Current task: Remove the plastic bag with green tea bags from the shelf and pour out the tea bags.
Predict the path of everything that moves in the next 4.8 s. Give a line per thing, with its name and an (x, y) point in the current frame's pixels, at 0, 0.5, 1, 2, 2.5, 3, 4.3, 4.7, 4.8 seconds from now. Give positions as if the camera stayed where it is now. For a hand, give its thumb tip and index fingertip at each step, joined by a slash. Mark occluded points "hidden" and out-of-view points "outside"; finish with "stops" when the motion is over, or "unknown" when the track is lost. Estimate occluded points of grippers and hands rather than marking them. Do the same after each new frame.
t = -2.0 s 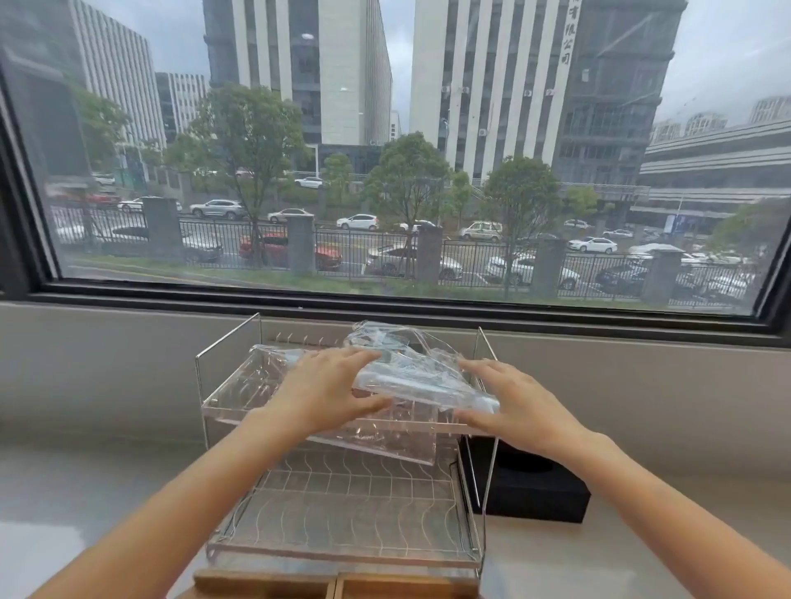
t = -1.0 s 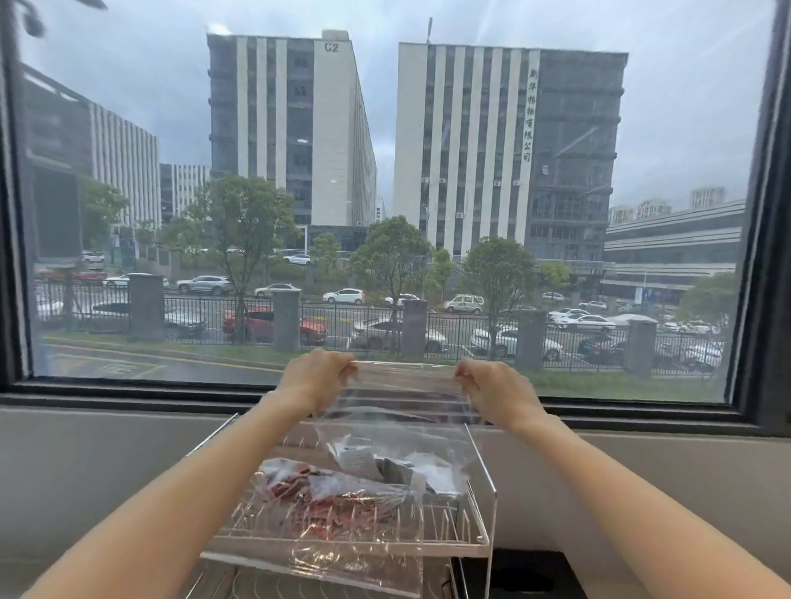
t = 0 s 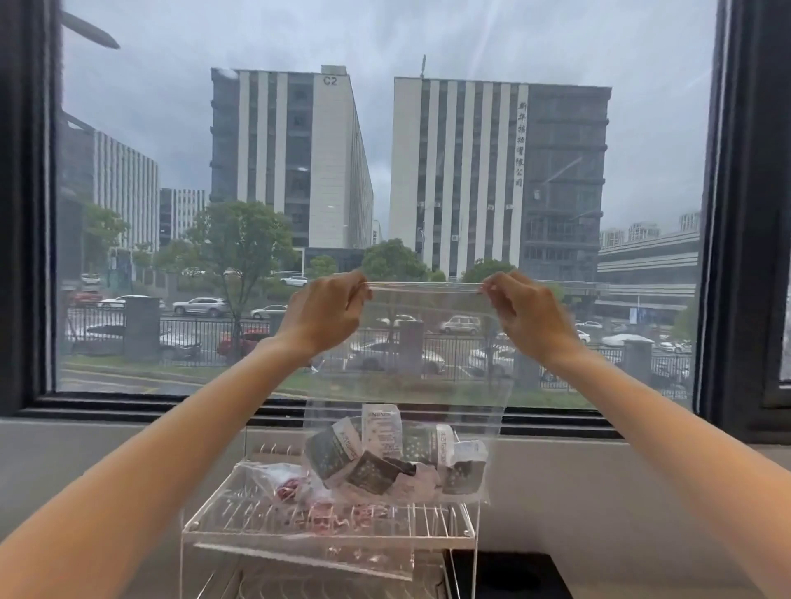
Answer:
clear plastic bag for green tea bags: (410, 398) (424, 511) outside outside outside outside outside outside outside
bunch of green and white tea bags: (395, 457) outside outside outside outside outside outside stops
left hand: (362, 285)/(367, 295) (364, 367)/(360, 369) outside outside outside outside outside outside outside
right hand: (489, 289)/(481, 289) (508, 370)/(497, 367) (514, 581)/(506, 574) outside outside outside (497, 538)/(480, 534) outside outside

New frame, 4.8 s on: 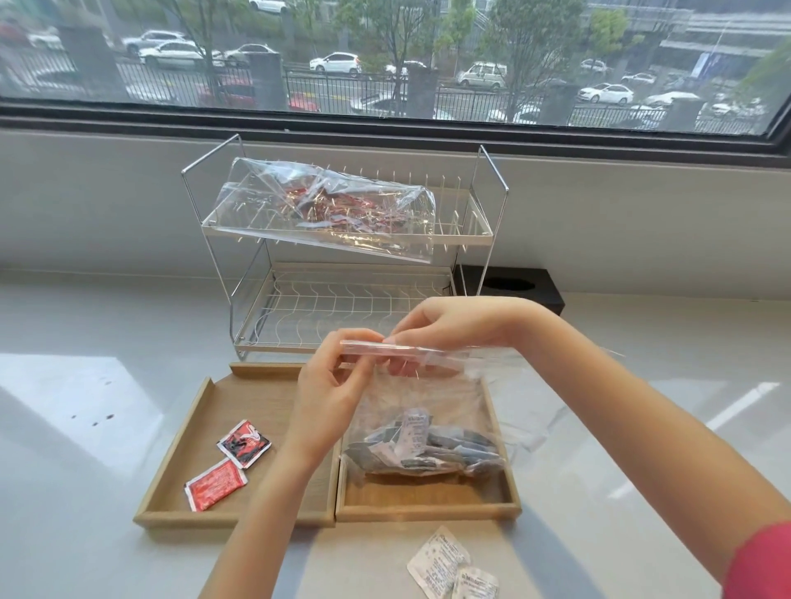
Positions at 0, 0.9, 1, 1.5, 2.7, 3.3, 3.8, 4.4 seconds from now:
clear plastic bag for green tea bags: (439, 408) (439, 405) (445, 388) (452, 391) (453, 372) (440, 359) (442, 364) (425, 373)
left hand: (382, 350)/(390, 340) (378, 360)/(372, 337) (376, 361)/(374, 346) (375, 347)/(389, 353) (364, 333)/(378, 332) (347, 321)/(362, 316) (378, 406)/(360, 354) (387, 463)/(382, 443)
right hand: (379, 343)/(376, 368) (403, 296)/(405, 304) (417, 265)/(418, 272) (463, 345)/(460, 367) (542, 274)/(538, 278) (538, 349)/(566, 317) (462, 447)/(478, 409) (458, 476)/(451, 419)

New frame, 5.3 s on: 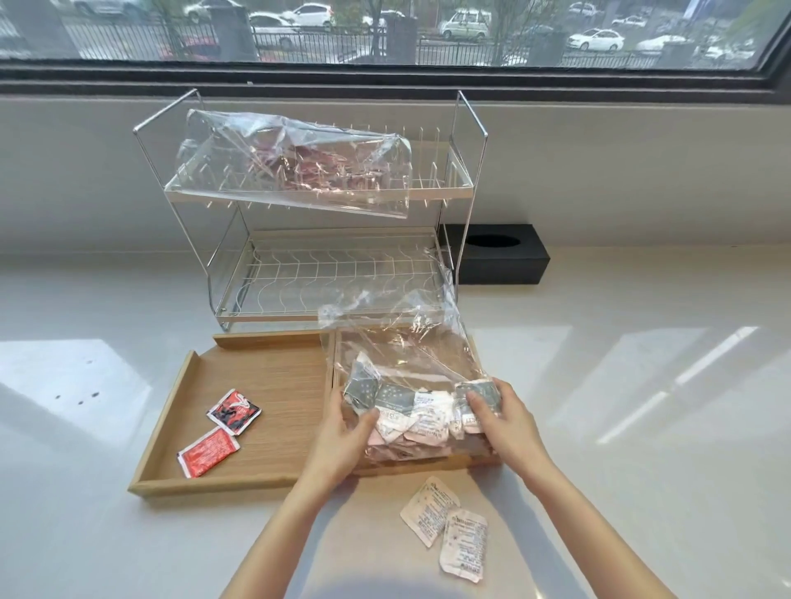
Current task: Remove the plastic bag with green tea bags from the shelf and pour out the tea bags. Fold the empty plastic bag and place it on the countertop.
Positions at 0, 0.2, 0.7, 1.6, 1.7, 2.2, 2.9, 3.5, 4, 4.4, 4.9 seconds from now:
clear plastic bag for green tea bags: (408, 377) (412, 384) (418, 370) (422, 324) (421, 324) (425, 322) (427, 285) (423, 281) (416, 260) (414, 246) (422, 249)
bunch of green and white tea bags: (418, 414) (420, 409) (425, 399) (416, 341) (404, 346) (406, 380) stops
left hand: (380, 409)/(358, 377) (374, 399)/(356, 377) (371, 387)/(353, 366) (370, 321)/(364, 298) (370, 316)/(362, 297) (353, 287)/(335, 271) (333, 253)/(327, 209) (304, 250)/(315, 241) (294, 193)/(287, 202) (277, 149)/(282, 151) (306, 208)/(305, 200)
right hand: (469, 387)/(477, 376) (472, 379)/(480, 369) (474, 357)/(483, 346) (503, 272)/(492, 268) (508, 261)/(494, 260) (527, 252)/(519, 243) (523, 238)/(515, 204) (535, 222)/(542, 217) (566, 177)/(556, 183) (566, 157)/(563, 162) (578, 168)/(561, 169)

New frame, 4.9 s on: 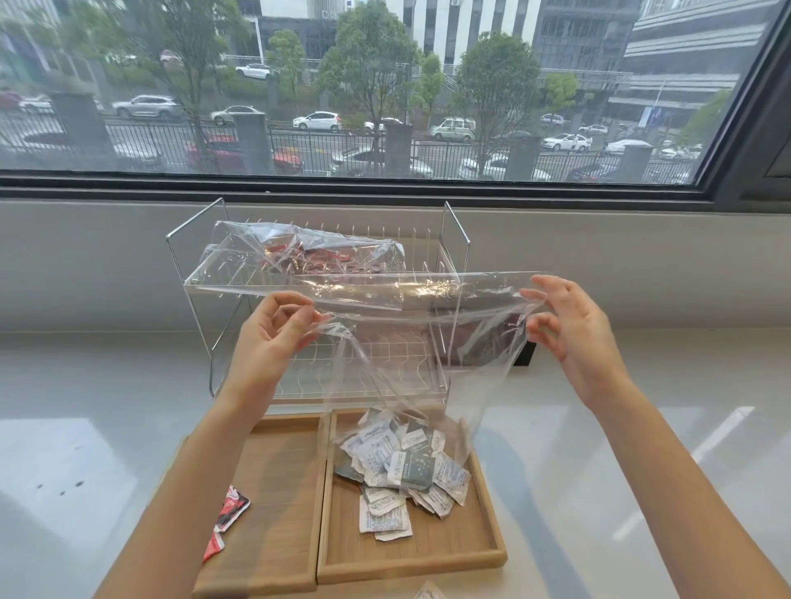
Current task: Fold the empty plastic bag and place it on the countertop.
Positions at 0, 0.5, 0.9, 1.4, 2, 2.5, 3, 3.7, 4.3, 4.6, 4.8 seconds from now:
clear plastic bag for green tea bags: (414, 346) (413, 356) (405, 349) (394, 452) (382, 521) (396, 516) (396, 504) (403, 476) (451, 429) (531, 406) (567, 408)
left hand: (313, 309)/(313, 304) (302, 306)/(302, 300) (270, 292)/(302, 308) (262, 403)/(305, 417) (304, 511)/(310, 531) (313, 508)/(318, 502) (320, 498)/(319, 499) (305, 485)/(312, 457) (349, 388)/(339, 373) (416, 366)/(402, 358) (456, 377)/(453, 369)
right hand: (545, 279)/(530, 279) (516, 352)/(516, 351) (521, 338)/(524, 340) (491, 419)/(492, 414) (468, 493)/(467, 478) (468, 488)/(468, 474) (466, 483)/(467, 468) (482, 466)/(481, 437) (555, 370)/(571, 368) (614, 342)/(625, 345) (634, 344)/(634, 344)

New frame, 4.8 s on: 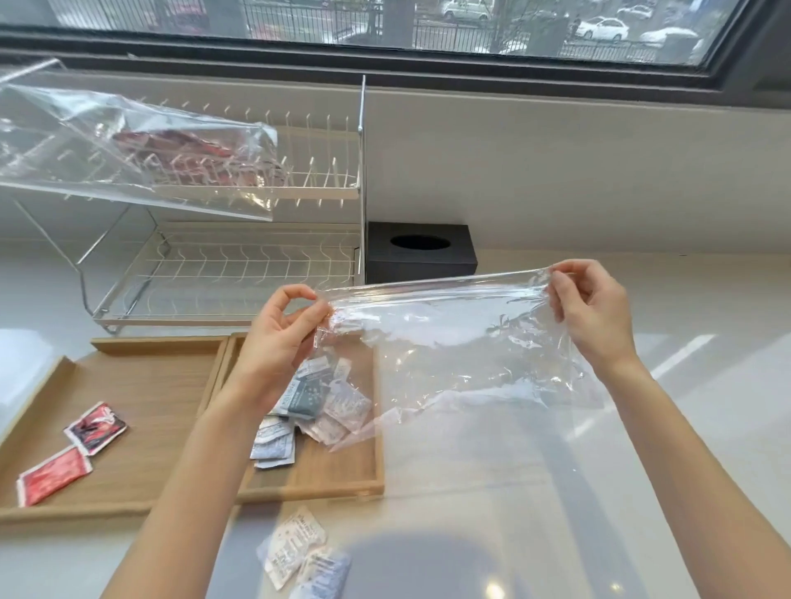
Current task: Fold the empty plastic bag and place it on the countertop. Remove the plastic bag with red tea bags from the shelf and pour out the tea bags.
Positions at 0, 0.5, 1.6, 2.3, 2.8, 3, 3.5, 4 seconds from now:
clear plastic bag for green tea bags: (451, 346) (466, 338) (450, 338) stops
left hand: (326, 306)/(318, 296) (412, 295)/(370, 274) (437, 328)/(418, 301) (435, 334)/(420, 308) (438, 325)/(422, 289) (433, 324)/(416, 286) (358, 313)/(338, 264) (134, 222)/(112, 182)
right hand: (555, 272)/(551, 272) (523, 292)/(529, 277) (452, 331)/(459, 301) (452, 337)/(457, 308) (456, 330)/(463, 295) (454, 328)/(463, 289) (388, 314)/(403, 261) (278, 235)/(305, 203)

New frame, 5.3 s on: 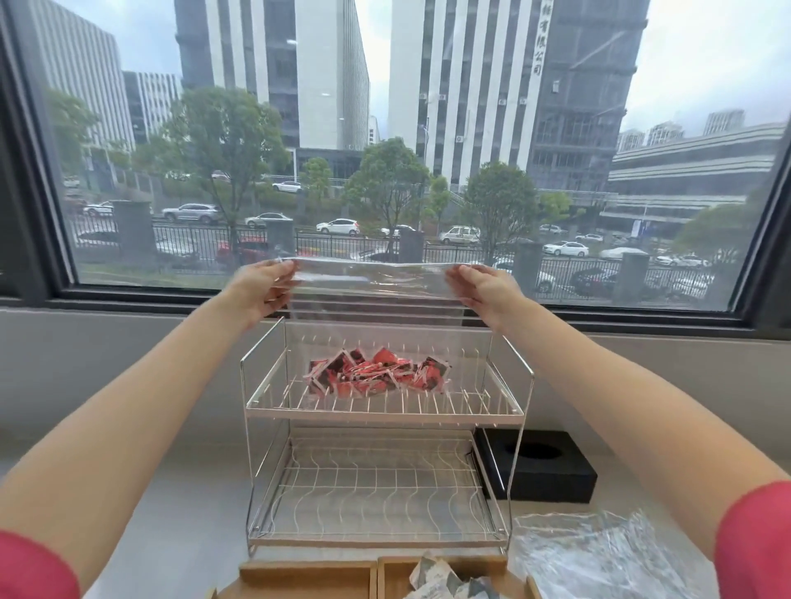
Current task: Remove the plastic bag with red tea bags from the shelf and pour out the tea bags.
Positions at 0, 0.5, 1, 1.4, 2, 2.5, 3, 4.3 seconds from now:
clear plastic bag of red tea bags: (374, 333) (400, 282) (401, 434) outside outside (393, 585) (388, 580) outside
left hand: (295, 260)/(298, 259) (296, 175)/(301, 179) (268, 349)/(288, 361) (254, 549)/(283, 560) (245, 545)/(283, 563) (292, 598)/(267, 541) outside (305, 586)/(311, 583)
right hand: (459, 267)/(455, 263) (506, 182)/(498, 180) (539, 362)/(523, 364) (529, 550)/(507, 555) (546, 527)/(511, 545) outside outside (357, 543)/(354, 583)

